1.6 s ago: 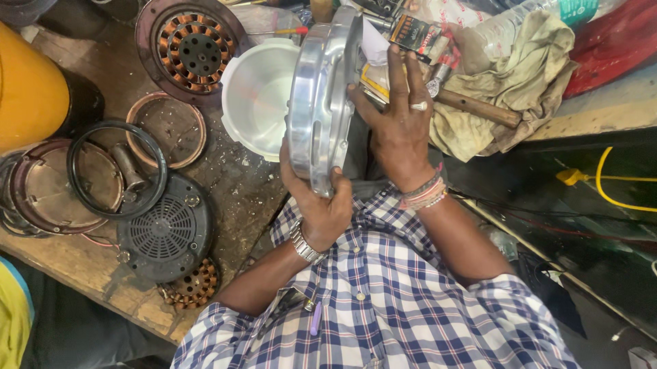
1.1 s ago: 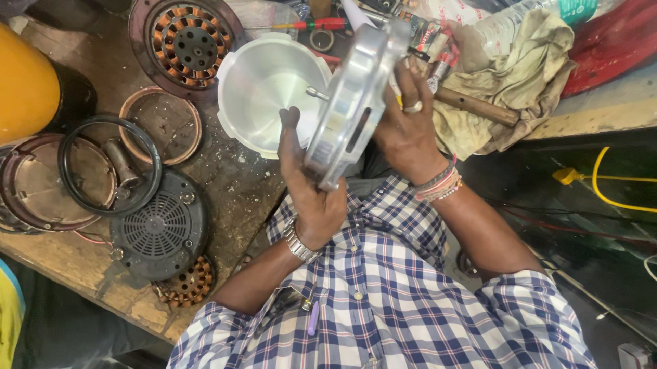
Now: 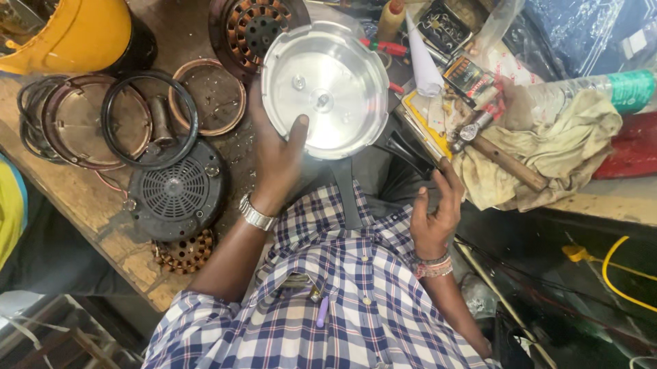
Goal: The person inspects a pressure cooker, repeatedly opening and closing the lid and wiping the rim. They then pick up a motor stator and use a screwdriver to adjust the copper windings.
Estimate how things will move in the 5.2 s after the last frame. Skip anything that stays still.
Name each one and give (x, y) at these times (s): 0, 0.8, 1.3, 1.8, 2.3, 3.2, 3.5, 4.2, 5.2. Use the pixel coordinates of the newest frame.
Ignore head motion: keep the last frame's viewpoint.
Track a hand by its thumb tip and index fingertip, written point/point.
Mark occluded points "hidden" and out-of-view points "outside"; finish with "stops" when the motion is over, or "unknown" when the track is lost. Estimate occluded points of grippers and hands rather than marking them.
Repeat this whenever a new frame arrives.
aluminium pressure cooker lid with black handle: (324, 92) (328, 86) (328, 86) (328, 86) (328, 86) (328, 86) (328, 86) (328, 86) (542, 50)
left hand: (303, 122)/(258, 84) (310, 147)/(269, 119) (316, 146)/(281, 120) (314, 149)/(278, 124) (287, 118)/(214, 87) (306, 142)/(282, 115) (319, 153)/(298, 116) (317, 169)/(312, 162) (352, 175)/(358, 171)
right hand: (426, 189)/(436, 170) (400, 161)/(405, 150) (387, 159)/(385, 153) (392, 170)/(391, 164) (393, 178)/(391, 172) (393, 181)/(390, 176) (394, 180)/(392, 174) (409, 179)/(408, 172) (474, 155)/(461, 151)

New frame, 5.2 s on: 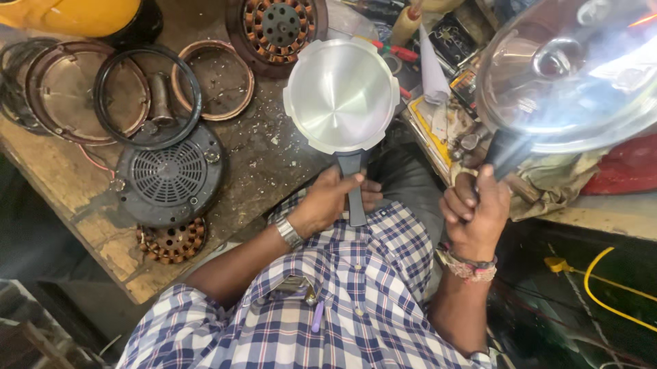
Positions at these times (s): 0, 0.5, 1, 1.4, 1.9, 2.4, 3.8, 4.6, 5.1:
aluminium pressure cooker lid with black handle: (570, 72) (516, 76) (348, 93) (347, 88) (344, 89) (344, 89) (339, 89) stops
left hand: (359, 174)/(364, 171) (362, 175)/(362, 175) (382, 173)/(390, 179) (379, 179)/(383, 179) (376, 170)/(370, 174) (371, 168)/(369, 160) (351, 160)/(370, 157) (351, 164)/(364, 160) (272, 143)/(262, 139)
right hand: (488, 168)/(475, 162) (471, 172)/(476, 170) (399, 173)/(415, 148) (462, 171)/(452, 157) (418, 184)/(430, 161) (421, 181)/(427, 163) (383, 199)/(388, 178) (396, 176)/(416, 144) (378, 184)/(378, 185)

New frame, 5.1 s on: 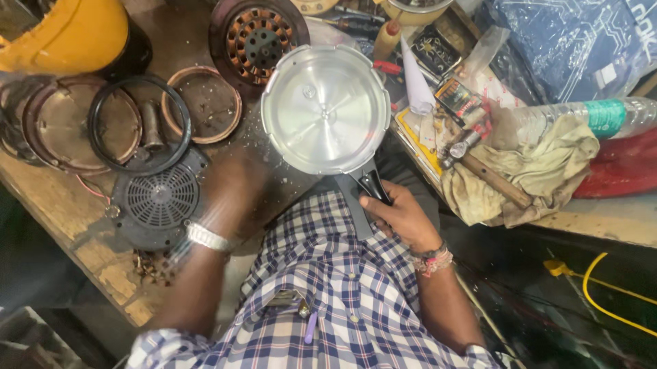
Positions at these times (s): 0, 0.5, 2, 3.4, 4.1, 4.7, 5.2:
aluminium pressure cooker lid with black handle: (325, 110) (329, 112) (331, 111) (312, 128) (12, 122) outside (5, 164)
aluminium pressure cooker pot: (325, 122) (323, 124) (331, 123) (311, 143) (35, 151) (62, 173) (72, 159)
black rubber gasket ring: (140, 125) (140, 121) (331, 112) (311, 129) (19, 121) outside (6, 166)
left hand: (261, 167)/(252, 163) (185, 150)/(171, 145) (327, 185)/(328, 160) (342, 196)/(347, 186) (192, 186)/(172, 180) (122, 193)/(120, 201) (110, 181)/(111, 182)
right hand: (364, 203)/(364, 204) (363, 201)/(363, 203) (364, 202)/(364, 203) (367, 236)/(371, 213) (371, 200)/(374, 194) (363, 188)/(364, 181) (363, 191)/(363, 185)

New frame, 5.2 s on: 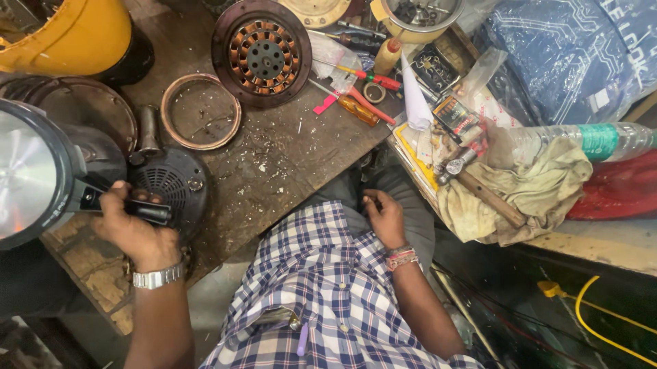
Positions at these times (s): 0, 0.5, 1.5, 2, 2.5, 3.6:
aluminium pressure cooker lid with black handle: (15, 174) (19, 155) stops
aluminium pressure cooker pot: (82, 169) (33, 177) stops
copper-wound motor stator in maroon housing: (262, 54) (262, 54) (289, 109) (301, 135) (319, 127) (315, 119)
left hand: (116, 188)/(117, 189) (175, 207)/(186, 198) unknown
right hand: (366, 197)/(367, 191) (361, 200)/(362, 194) (365, 198)/(363, 194) (317, 170)/(343, 128) (334, 160)/(357, 130) (332, 163)/(345, 141)

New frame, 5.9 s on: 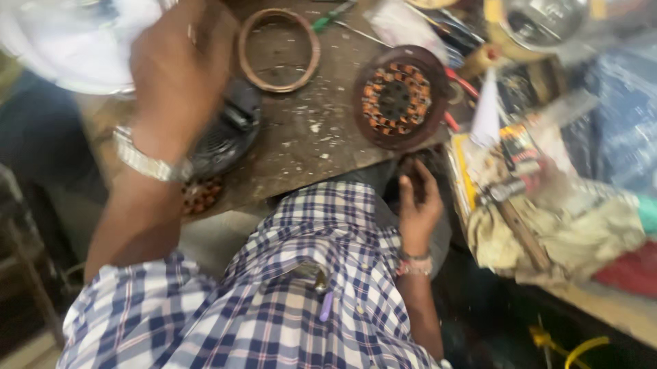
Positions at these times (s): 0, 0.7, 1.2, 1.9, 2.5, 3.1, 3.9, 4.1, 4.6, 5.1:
copper-wound motor stator in maroon housing: (399, 98) (422, 98) (391, 106) (387, 104) (385, 104) (386, 104) (389, 87) (385, 88) (378, 87) (392, 96)
right hand: (404, 180)/(419, 163) (423, 142)/(454, 125) (409, 139)/(432, 124) (389, 150)/(419, 120) (381, 156)/(411, 124) (411, 141)/(434, 118) (401, 152)/(417, 132) (398, 151)/(411, 133) (395, 153)/(403, 136) (412, 142)/(436, 116)

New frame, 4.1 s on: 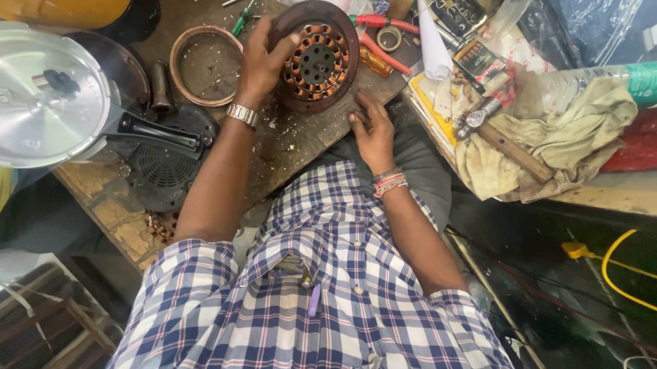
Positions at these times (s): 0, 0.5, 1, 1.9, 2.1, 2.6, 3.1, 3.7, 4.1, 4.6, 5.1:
copper-wound motor stator in maroon housing: (314, 58) (308, 59) (321, 64) (337, 61) (337, 61) (336, 60) (336, 53) (346, 52) stops
thin metal pin tool: hidden hidden hidden hidden hidden hidden hidden hidden (506, 30) (492, 26) (379, 127)
left hand: (296, 39)/(289, 21) (265, 23)/(269, 42) (288, 21)/(290, 30) (322, 36)/(315, 28) (321, 42)/(314, 23) (316, 55)/(306, 17) (301, 54)/(268, 21) (356, 130)/(330, 95) (359, 134)/(340, 102) (358, 135)/(340, 105) (366, 150)/(360, 133)
right hand: (354, 116)/(359, 93) (351, 119)/(351, 100) (360, 102)/(370, 67) (359, 124)/(358, 98) (361, 123)/(359, 101) (369, 121)/(369, 100) (382, 123)/(384, 104) (405, 104)/(411, 97) (497, 31)/(509, 26) (493, 29)/(501, 28) (384, 148)/(388, 147)

